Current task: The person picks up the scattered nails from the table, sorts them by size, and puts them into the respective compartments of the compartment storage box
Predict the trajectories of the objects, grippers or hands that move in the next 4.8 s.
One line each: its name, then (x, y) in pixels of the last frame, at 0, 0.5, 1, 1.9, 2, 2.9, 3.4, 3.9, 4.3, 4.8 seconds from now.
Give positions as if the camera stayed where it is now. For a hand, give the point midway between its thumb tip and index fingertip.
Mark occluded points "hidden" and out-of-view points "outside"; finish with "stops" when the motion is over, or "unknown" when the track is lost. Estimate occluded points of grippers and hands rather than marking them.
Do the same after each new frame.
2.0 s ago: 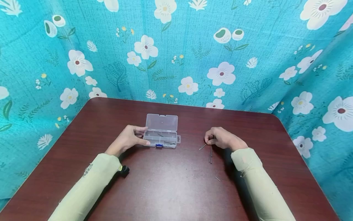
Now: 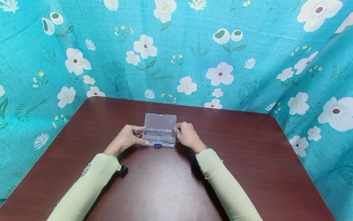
long silver nail: (168, 131) (162, 132) (160, 133) hidden hidden hidden hidden hidden hidden hidden
long silver nail: (209, 150) (209, 150) (209, 150) (209, 150) (209, 150) (209, 150) (210, 151) (211, 151) (210, 145) (204, 133)
right hand: (178, 132) (174, 131) (172, 132) (181, 134) (184, 134) (207, 142) (214, 147) (219, 151) (219, 148) (212, 135)

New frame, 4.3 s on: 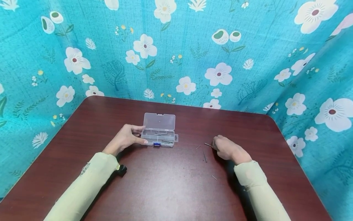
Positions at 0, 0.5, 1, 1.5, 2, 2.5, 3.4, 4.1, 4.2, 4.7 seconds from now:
long silver nail: (209, 145) (203, 132) (196, 131) (185, 131) (174, 131) (165, 129) (161, 130) hidden hidden hidden
right hand: (218, 148) (211, 135) (205, 133) (193, 131) (183, 131) (173, 129) (169, 130) (184, 136) (187, 137) (198, 143)

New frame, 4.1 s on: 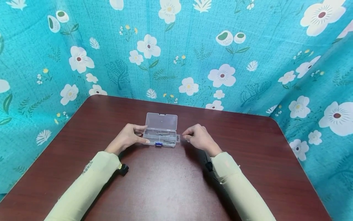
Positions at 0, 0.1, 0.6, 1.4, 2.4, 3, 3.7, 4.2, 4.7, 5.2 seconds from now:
medium silver nail: (207, 158) (207, 158) (207, 158) (207, 158) (208, 158) (198, 146) (183, 139) (172, 137) (167, 138) hidden
right hand: (186, 137) (189, 138) (200, 144) (210, 156) (218, 158) (206, 147) (188, 138) (178, 135) (173, 135) (178, 135)

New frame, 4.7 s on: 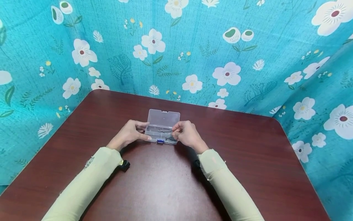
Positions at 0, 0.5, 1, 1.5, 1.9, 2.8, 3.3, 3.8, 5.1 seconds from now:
short thin nail: (217, 178) (217, 178) (217, 178) (217, 178) (217, 178) (218, 179) (217, 174) (208, 159) (177, 136)
right hand: (176, 133) (181, 133) (193, 142) (203, 153) (210, 163) (221, 181) (221, 177) (215, 161) (181, 138)

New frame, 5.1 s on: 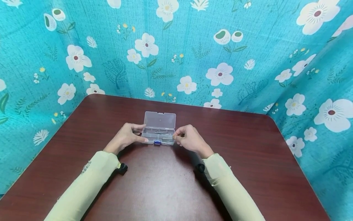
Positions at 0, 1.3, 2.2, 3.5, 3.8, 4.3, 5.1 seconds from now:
short thin nail: (173, 136) (156, 134) hidden hidden hidden hidden hidden
short thin nail: hidden hidden hidden (199, 145) (195, 141) (180, 132) (155, 133)
right hand: (177, 139) (161, 134) (184, 140) (204, 146) (203, 142) (188, 132) (160, 134)

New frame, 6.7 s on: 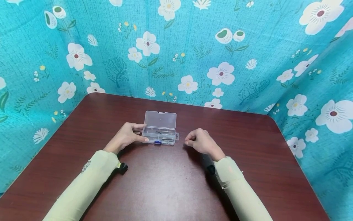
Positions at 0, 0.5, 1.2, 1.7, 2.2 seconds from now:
short dark nail: hidden hidden (203, 157) (201, 150) (178, 139)
right hand: (189, 143) (199, 151) (208, 159) (207, 151) (187, 140)

